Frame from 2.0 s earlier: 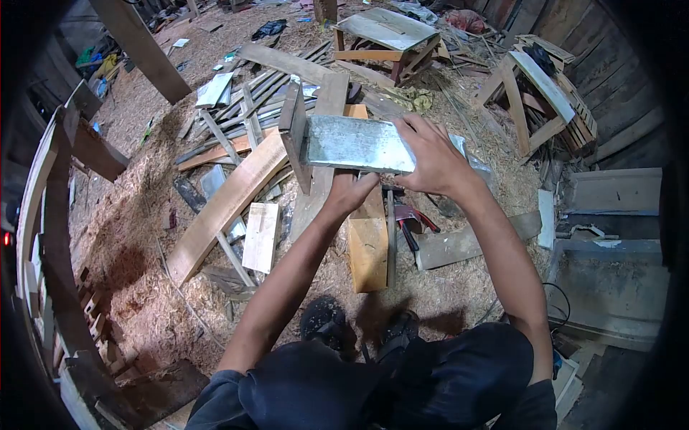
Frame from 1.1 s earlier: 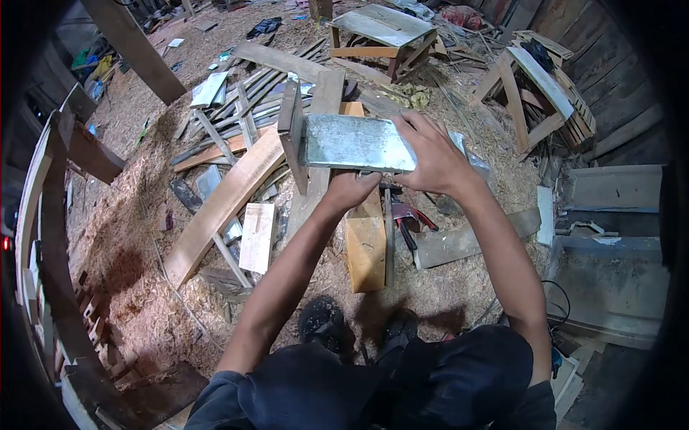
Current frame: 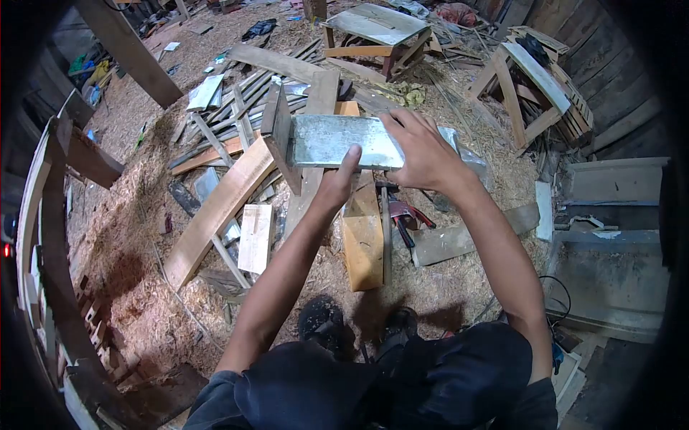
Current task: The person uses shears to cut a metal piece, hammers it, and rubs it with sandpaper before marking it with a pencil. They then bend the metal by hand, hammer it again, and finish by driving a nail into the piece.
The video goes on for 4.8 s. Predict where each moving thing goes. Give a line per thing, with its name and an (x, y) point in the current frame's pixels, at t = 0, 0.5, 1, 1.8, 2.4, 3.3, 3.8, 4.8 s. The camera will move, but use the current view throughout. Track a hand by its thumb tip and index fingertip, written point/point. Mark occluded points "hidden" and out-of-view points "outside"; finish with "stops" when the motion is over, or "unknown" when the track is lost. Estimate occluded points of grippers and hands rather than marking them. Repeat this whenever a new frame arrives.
left hand: (360, 151)/(362, 150) (350, 151)/(361, 150) (355, 151)/(364, 151) (380, 170)/(368, 143) (381, 172)/(365, 144) (374, 168)/(363, 131) (380, 171)/(367, 129) (371, 174)/(367, 148)
right hand: (388, 169)/(385, 116) (389, 118)/(383, 102) (367, 138)/(363, 123) (371, 109)/(369, 104) (376, 110)/(375, 109) (380, 110)/(381, 105) (382, 149)/(375, 143) (364, 153)/(365, 144)

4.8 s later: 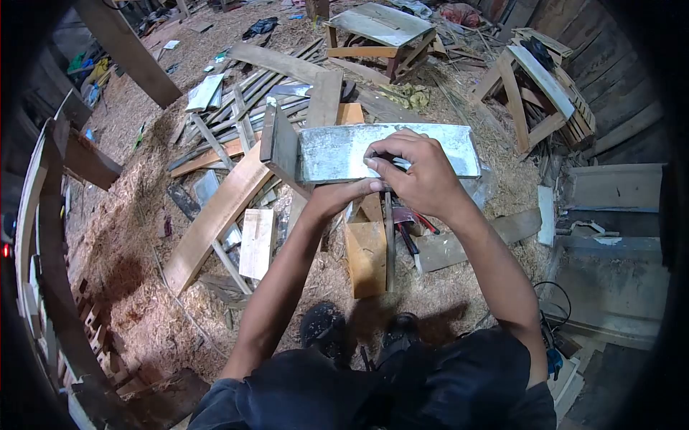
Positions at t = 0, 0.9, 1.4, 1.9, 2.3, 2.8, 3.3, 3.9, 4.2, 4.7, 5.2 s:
white-painted joined wooden boards: (353, 152) (371, 139) (371, 139) (371, 139) (371, 139) (378, 141) (360, 140) (363, 143) (365, 143) (358, 148) (365, 173)
left hand: (379, 185)/(374, 156) (373, 175)/(370, 166) (365, 178)/(361, 164) (376, 173)/(374, 162) (371, 169)/(371, 160) (378, 164)/(370, 158) (359, 162)/(354, 145) (359, 162)/(357, 145) (355, 156)/(355, 146) (344, 201)/(339, 187) (354, 154)/(363, 142)
right hand: (374, 164)/(374, 154) (384, 163)/(380, 153) (382, 166)/(380, 155) (388, 165)/(385, 158) (391, 173)/(385, 150) (402, 183)/(396, 142) (382, 183)/(373, 141) (386, 181)/(377, 141) (388, 181)/(378, 141) (376, 181)/(385, 145) (369, 166)/(365, 152)

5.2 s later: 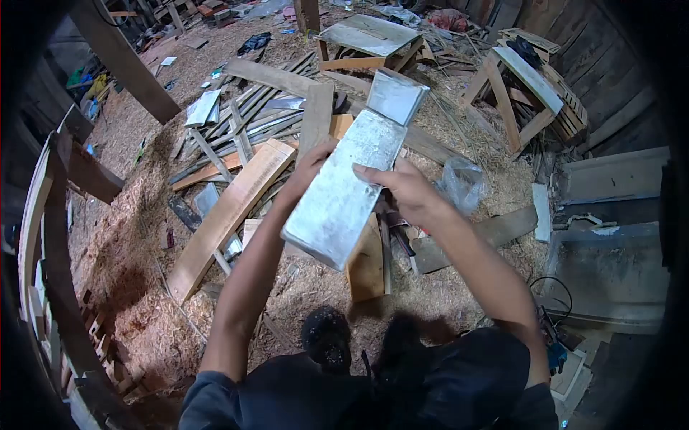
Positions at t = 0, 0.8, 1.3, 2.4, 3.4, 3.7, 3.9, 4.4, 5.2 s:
white-painted joined wooden boards: (353, 177) (351, 148) (345, 146) (362, 136) (341, 152) (337, 151) (336, 150) (347, 143) (356, 151)
short white-edged wooden board: hidden hidden hidden (357, 193) (330, 228) (319, 222) (327, 217) (354, 209) (362, 205)
left hand: (344, 161)/(352, 149) (357, 177)/(347, 155) (357, 180)/(354, 160) (370, 175)/(359, 138) (345, 207)/(336, 194) (326, 191)/(322, 197) (338, 192)/(325, 190) (373, 196)/(351, 179) (374, 189)/(357, 166)
right hand: (356, 170)/(353, 158) (345, 146)/(349, 143) (357, 155)/(358, 165) (374, 143)/(372, 158) (372, 206)/(388, 188) (374, 184)/(383, 178) (378, 185)/(381, 180) (388, 187)/(390, 157) (400, 194)/(397, 177)

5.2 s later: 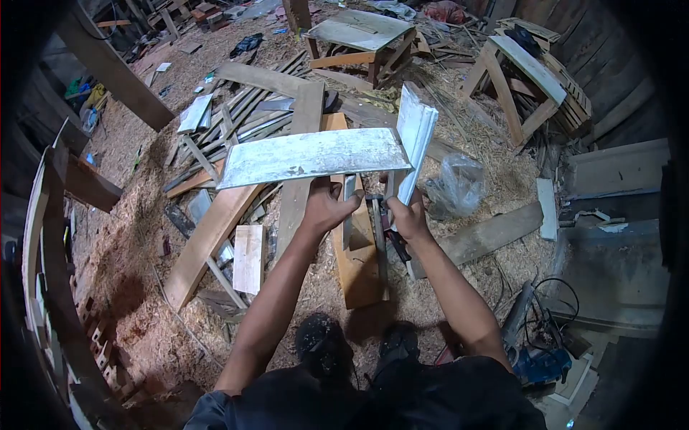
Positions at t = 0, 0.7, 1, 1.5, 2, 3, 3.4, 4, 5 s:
white-painted joined wooden boards: (339, 153) (337, 182) (335, 185) (340, 184) (350, 188) (351, 188) (349, 188) (349, 179) (336, 181)
short white-edged wooden board: (349, 210) (349, 228) (348, 232) (343, 235) stops
wooden-handled hammer: (380, 242) (380, 242) (380, 242) (380, 242) (380, 242) (394, 251) (507, 164) (351, 192) (329, 200)
left hand: (360, 193)/(342, 169) (363, 232)/(340, 185) (336, 213)/(331, 199) (341, 151)/(325, 154) (358, 163)/(330, 163) (364, 163)/(326, 162) (359, 164)/(335, 146) (341, 175)/(337, 155) (315, 150)/(319, 134)
right hand: (389, 198)/(386, 179) (384, 219)/(381, 202) (383, 220)/(377, 200) (382, 219)/(381, 195) (417, 216)/(414, 194) (390, 241)/(391, 234) (478, 196)/(480, 183) (384, 221)/(388, 187) (366, 218)/(368, 198)

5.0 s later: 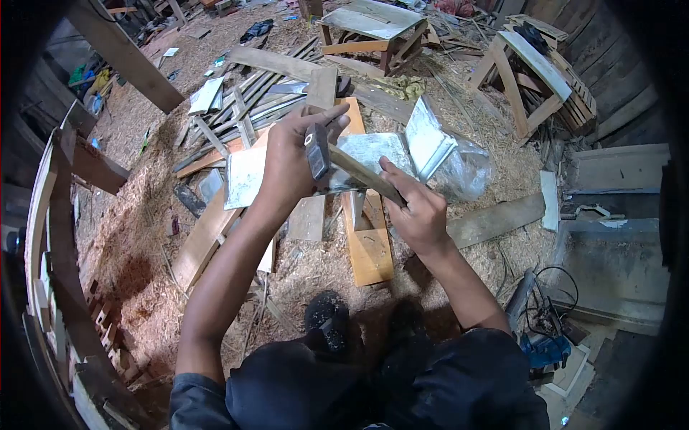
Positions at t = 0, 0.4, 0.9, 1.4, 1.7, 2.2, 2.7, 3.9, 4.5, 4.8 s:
wooden-handled hammer: (355, 170) (354, 173) (454, 242) (442, 143) (433, 149) (425, 146) (426, 145) (415, 171) (418, 185) (418, 192)
left hand: (343, 124)/(346, 110) (347, 150)/(344, 135) (360, 166)/(355, 153) (365, 172)/(359, 156) (356, 174)/(353, 160) (359, 175)/(359, 162) (362, 176)/(358, 165) (367, 182)/(364, 170) (372, 182)/(369, 173) (370, 182)/(369, 174)
right hand: (385, 191)/(389, 171) (387, 194)/(389, 175) (408, 194)/(446, 161) (417, 163)/(432, 153) (418, 169)/(434, 152) (416, 169)/(433, 151) (417, 169)/(433, 152) (437, 230)/(435, 205) (454, 274)/(455, 217) (456, 277)/(456, 219)

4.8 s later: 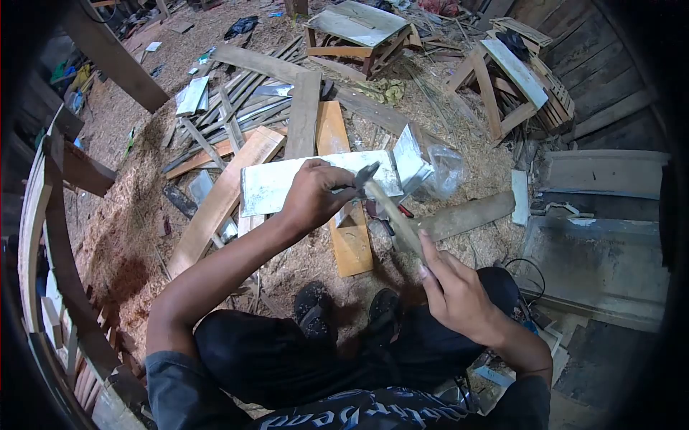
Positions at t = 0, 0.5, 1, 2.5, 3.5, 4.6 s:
white-painted joined wooden boards: (344, 163) (344, 163) (347, 177) (351, 179) (349, 176) (347, 175)
wooden-handled hammer: (396, 218) (397, 210) (405, 181) (391, 229) (388, 231) (402, 221)
left hand: (356, 194)/(355, 188) (352, 194)/(353, 189) (350, 199)/(348, 159) (347, 215)/(344, 141) (349, 215)/(347, 144) (345, 216)/(341, 146)
right hand: (425, 273)/(424, 230) (425, 265)/(427, 219) (424, 234)/(427, 200) (405, 293)/(412, 255) (406, 294)/(414, 251) (411, 293)/(422, 256)

